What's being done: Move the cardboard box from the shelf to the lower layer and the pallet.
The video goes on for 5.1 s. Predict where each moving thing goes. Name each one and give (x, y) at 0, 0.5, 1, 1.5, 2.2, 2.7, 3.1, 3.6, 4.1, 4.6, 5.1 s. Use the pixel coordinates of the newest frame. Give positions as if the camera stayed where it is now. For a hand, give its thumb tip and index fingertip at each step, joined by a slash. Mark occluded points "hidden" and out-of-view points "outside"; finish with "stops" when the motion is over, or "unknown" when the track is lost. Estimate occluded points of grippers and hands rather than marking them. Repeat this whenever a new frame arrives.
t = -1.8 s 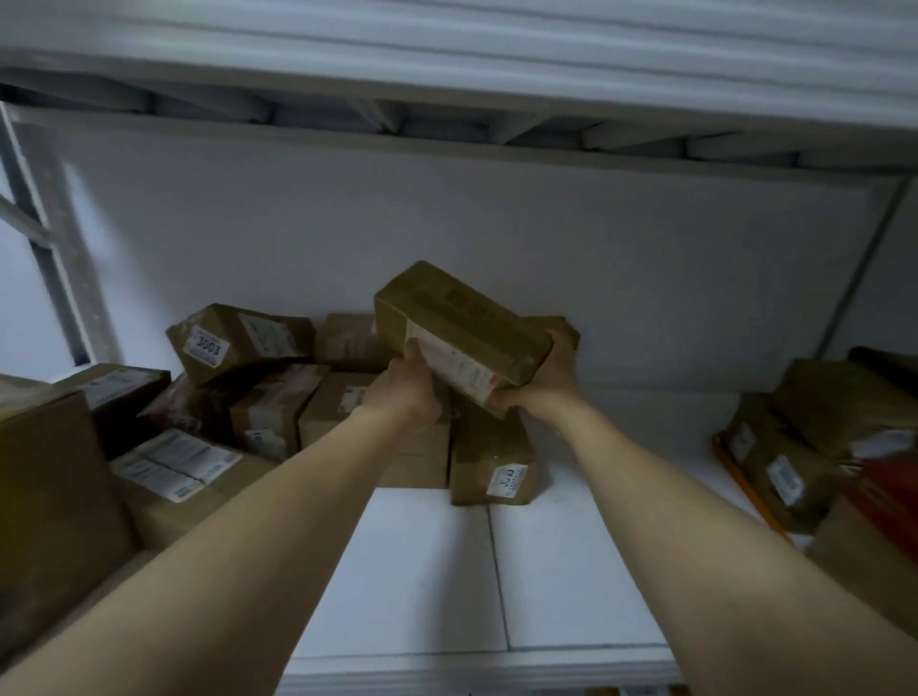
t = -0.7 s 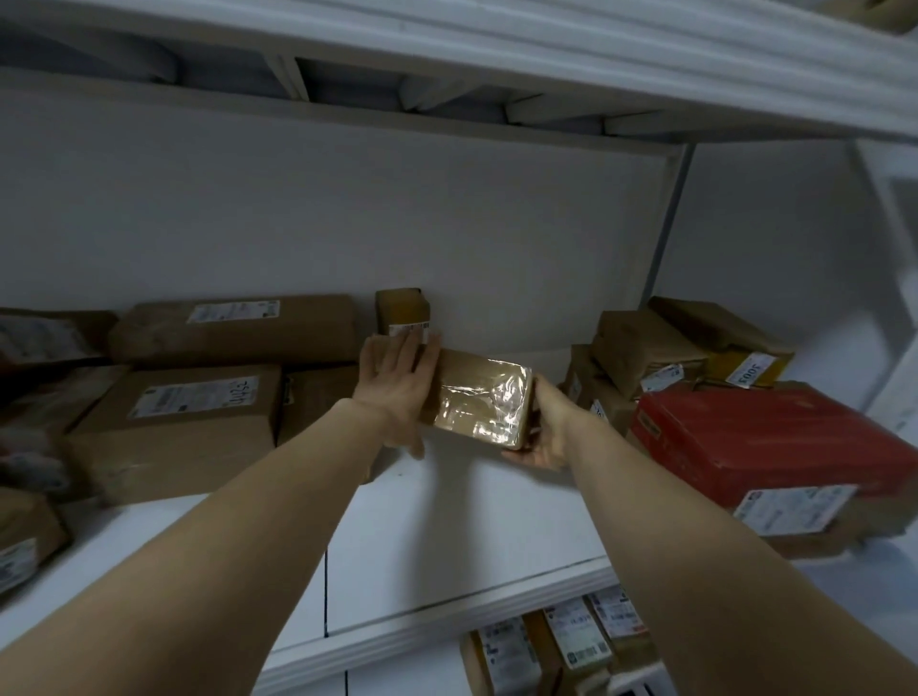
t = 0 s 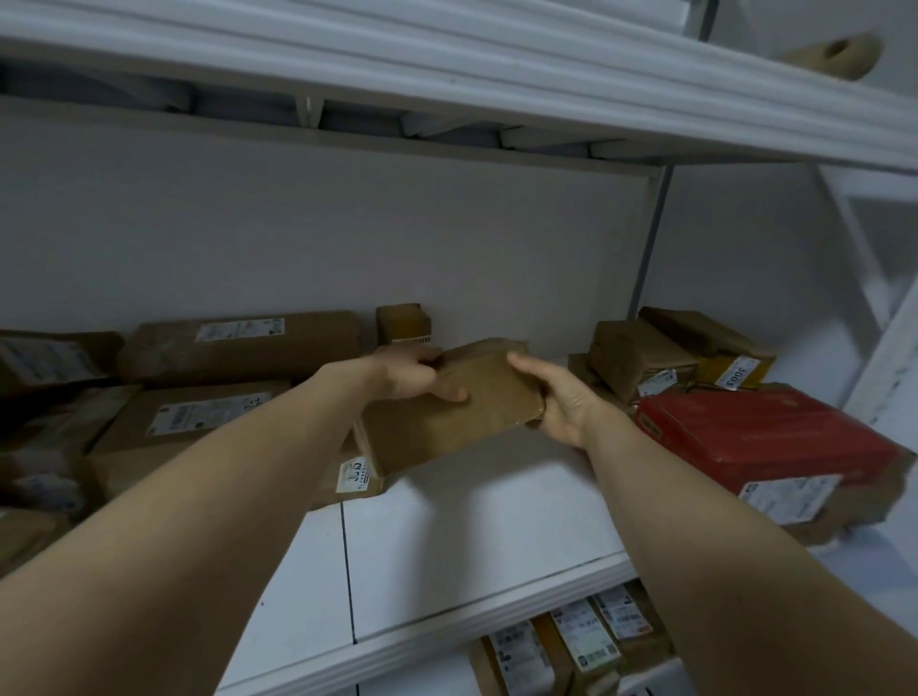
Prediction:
glossy taped cardboard box: (448, 412) (457, 388) (442, 415) (440, 464) (738, 658) outside outside outside outside outside outside
left hand: (472, 393)/(445, 356) (436, 335)/(409, 352) (410, 429)/(407, 405) (456, 492)/(458, 416) (687, 671)/(694, 500) outside/(791, 688) outside outside/(562, 695) outside outside outside
right hand: (497, 359)/(493, 366) (521, 354)/(509, 398) (502, 370)/(506, 376) (500, 428)/(491, 407) (801, 589)/(742, 585) outside outside outside outside outside outside

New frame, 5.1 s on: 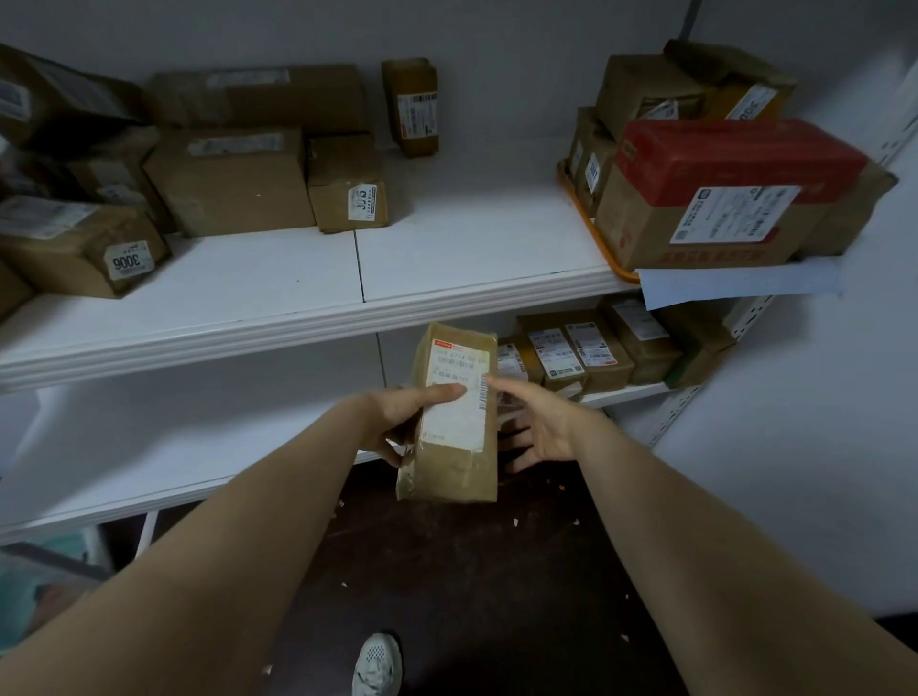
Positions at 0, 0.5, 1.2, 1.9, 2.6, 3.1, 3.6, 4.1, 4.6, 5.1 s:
glossy taped cardboard box: (453, 413) (448, 413) (441, 392) (443, 389) (454, 377) (453, 364) (456, 382) stops
flat worn cardboard box: (347, 182) (347, 182) (347, 182) (347, 182) (347, 182) (347, 182) (347, 182) (347, 182) (364, 185) (373, 187)
left hand: (470, 391)/(446, 415) (442, 404)/(434, 416) (438, 416)/(435, 411) (439, 412)/(430, 390) (443, 393)/(446, 372) (464, 399)/(472, 386) (508, 340)/(509, 343) (324, 230)/(338, 228) (264, 168)/(264, 137) (256, 165)/(266, 146)
right hand: (476, 386)/(493, 393) (451, 430)/(459, 441) (438, 406)/(456, 405) (456, 414)/(478, 409) (468, 412)/(472, 385) (489, 399)/(483, 386) (511, 321)/(500, 321) (377, 228)/(373, 220) (296, 198)/(363, 155) (315, 185)/(380, 165)

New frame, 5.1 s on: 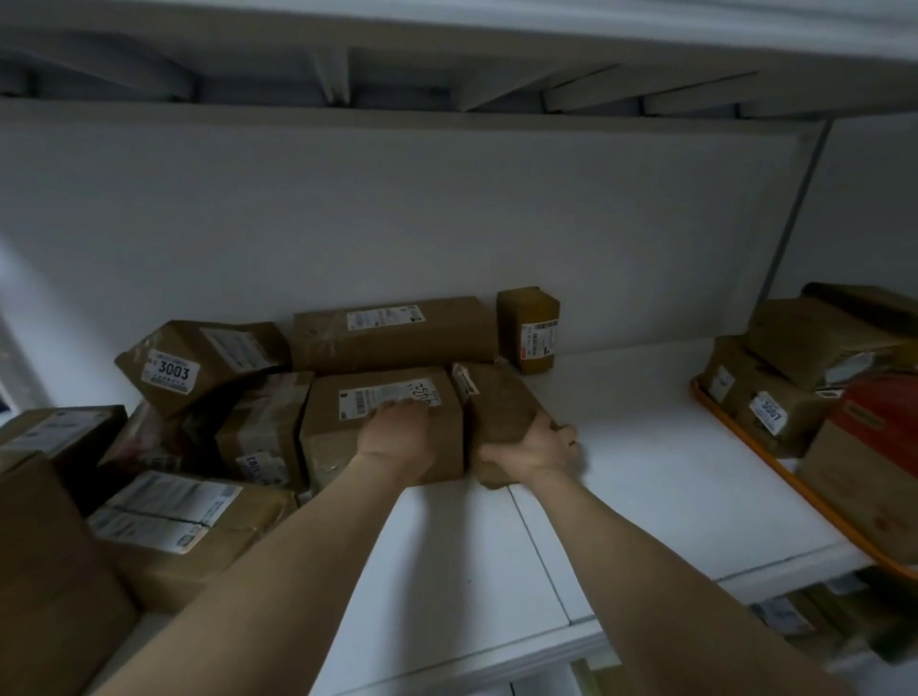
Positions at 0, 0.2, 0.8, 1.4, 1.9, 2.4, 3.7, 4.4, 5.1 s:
flat worn cardboard box: (502, 416) (525, 412) (547, 411) (545, 414) (565, 415) (572, 433) (644, 411) (885, 350) outside
left hand: (420, 430)/(424, 402) (451, 420)/(448, 404) (589, 379)/(535, 415) (613, 415)/(522, 404) (604, 433)/(539, 431) (618, 474)/(551, 423) (620, 312)/(621, 352) (851, 300)/(803, 333) outside
right hand: (480, 447)/(539, 414) (532, 446)/(575, 420) (638, 434)/(604, 460) (598, 479)/(605, 417) (637, 468)/(615, 442) (617, 450)/(616, 416) (735, 436)/(715, 413) outside outside

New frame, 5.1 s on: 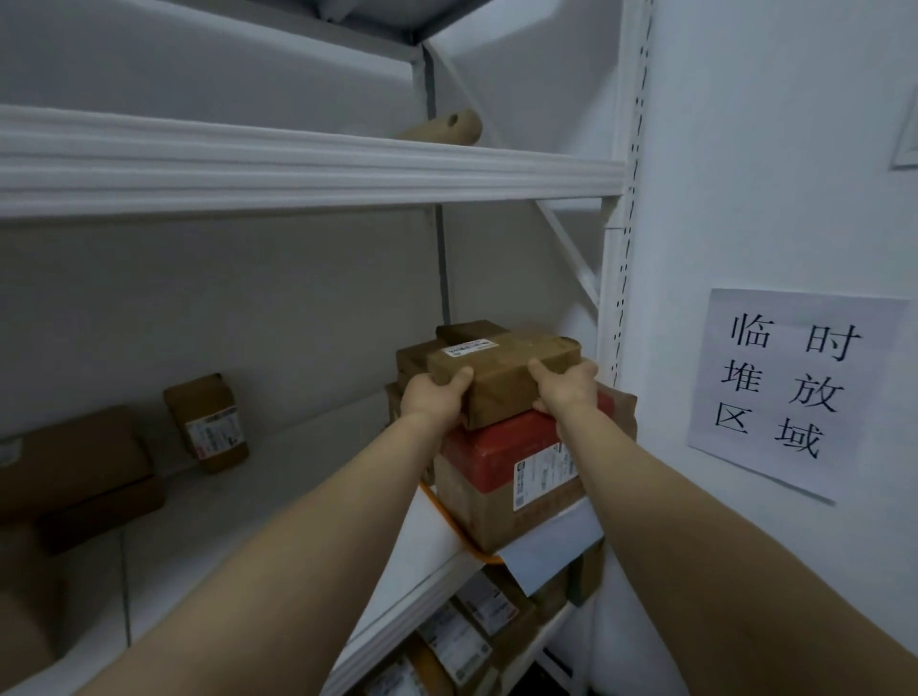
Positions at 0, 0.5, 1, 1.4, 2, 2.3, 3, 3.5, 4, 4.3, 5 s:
cardboard box marked 4432: (29, 610) (29, 610) (29, 610) (29, 610) outside outside (138, 600) (223, 582) (201, 566) (174, 556) (196, 513)
left hand: (472, 366)/(461, 382) (410, 400)/(411, 417) (185, 517)/(171, 516) outside outside outside outside/(43, 615) (95, 549)/(130, 579) (81, 540)/(124, 561) (66, 548)/(100, 557) (91, 464)/(136, 515)
right hand: (530, 356)/(570, 362) (516, 368)/(521, 348) (264, 472)/(259, 460) (24, 599)/(19, 589) outside/(25, 569) (28, 595)/(49, 574) (263, 588)/(279, 521) (307, 491)/(337, 502) (293, 488)/(277, 517) (275, 486)/(264, 507) (179, 557)/(322, 429)

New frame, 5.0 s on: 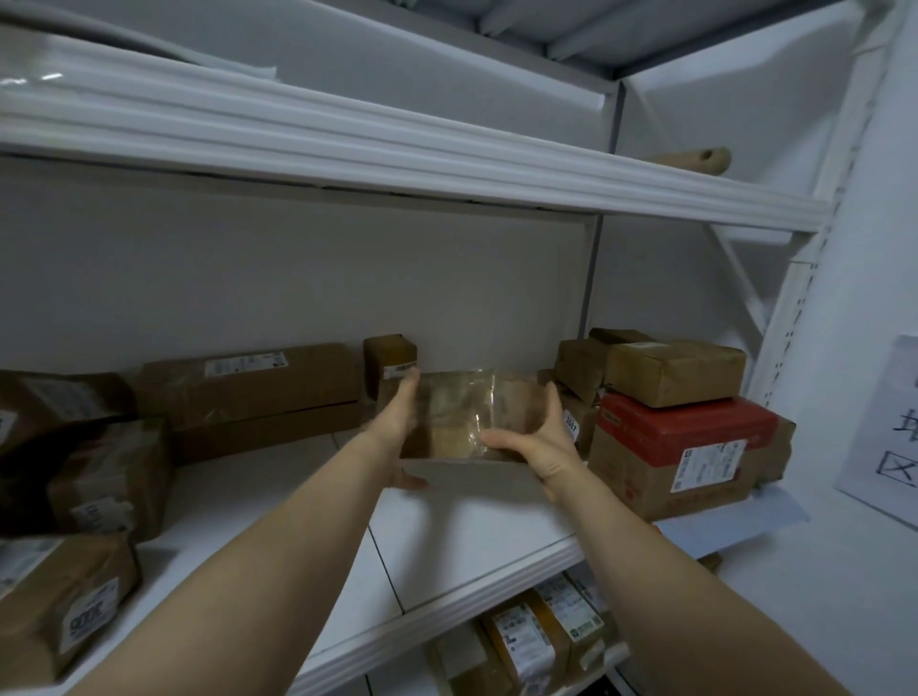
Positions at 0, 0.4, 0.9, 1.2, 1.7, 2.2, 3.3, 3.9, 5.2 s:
flat worn cardboard box: (674, 370) (674, 370) (674, 370) (674, 370) (655, 373) (675, 368) (640, 370) (641, 368) (655, 369)
cardboard box marked 4432: (470, 416) (453, 403) (493, 359) (579, 347) (801, 367) outside (802, 357) (786, 353) (727, 349)
left hand: (419, 365)/(406, 414) (460, 384)/(472, 411) (490, 354)/(488, 373) (526, 329)/(534, 355) (632, 351)/(628, 368) (724, 362)/(723, 341) (682, 369)/(682, 349) (680, 366)/(673, 352) (443, 411)/(421, 375)
right hand: (471, 439)/(544, 381) (471, 412)/(553, 390) (537, 355)/(543, 380) (631, 314)/(647, 369) (887, 354)/(904, 403) outside (807, 353)/(857, 334) (784, 348)/(839, 349) (462, 388)/(460, 375)

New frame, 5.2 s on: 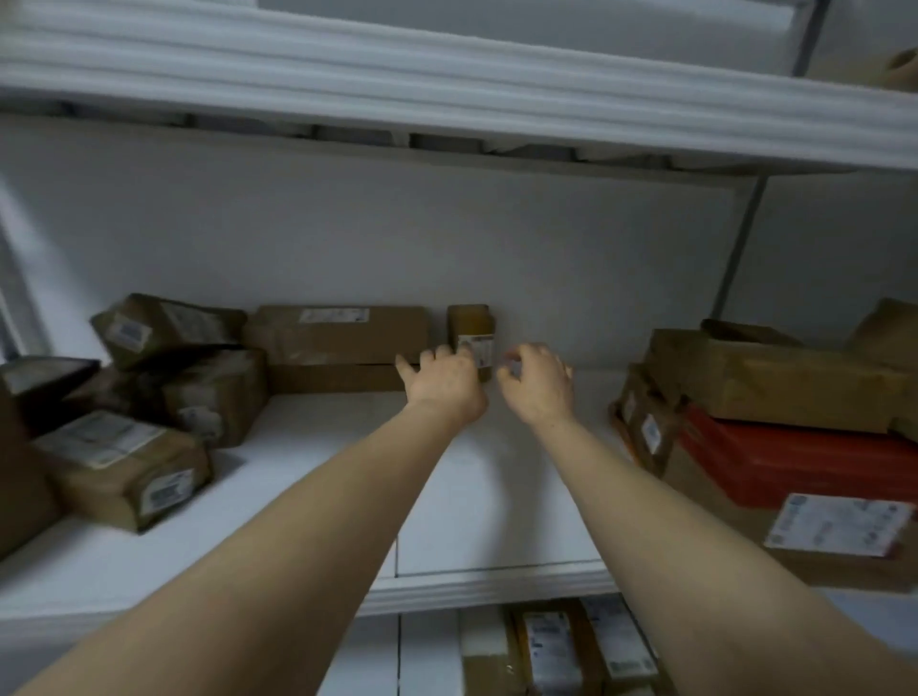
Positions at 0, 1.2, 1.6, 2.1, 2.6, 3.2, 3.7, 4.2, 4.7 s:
long cardboard box: (339, 346) (339, 346) (349, 341) (341, 344) (360, 348) (376, 399) (433, 444) (439, 449) (446, 454)
left hand: (473, 386)/(462, 345) (345, 371)/(339, 349) (357, 372)/(348, 347) (346, 369)/(340, 346) (356, 379)/(359, 352) (360, 447)/(372, 405) (400, 450)/(407, 401) (408, 486)/(431, 429) (411, 494)/(425, 459)
right hand: (503, 365)/(508, 351) (422, 361)/(424, 361) (421, 360)/(427, 361) (401, 349)/(412, 355) (423, 354)/(441, 359) (480, 417)/(489, 427) (561, 434)/(581, 435) (465, 488)/(532, 442) (478, 488)/(524, 479)

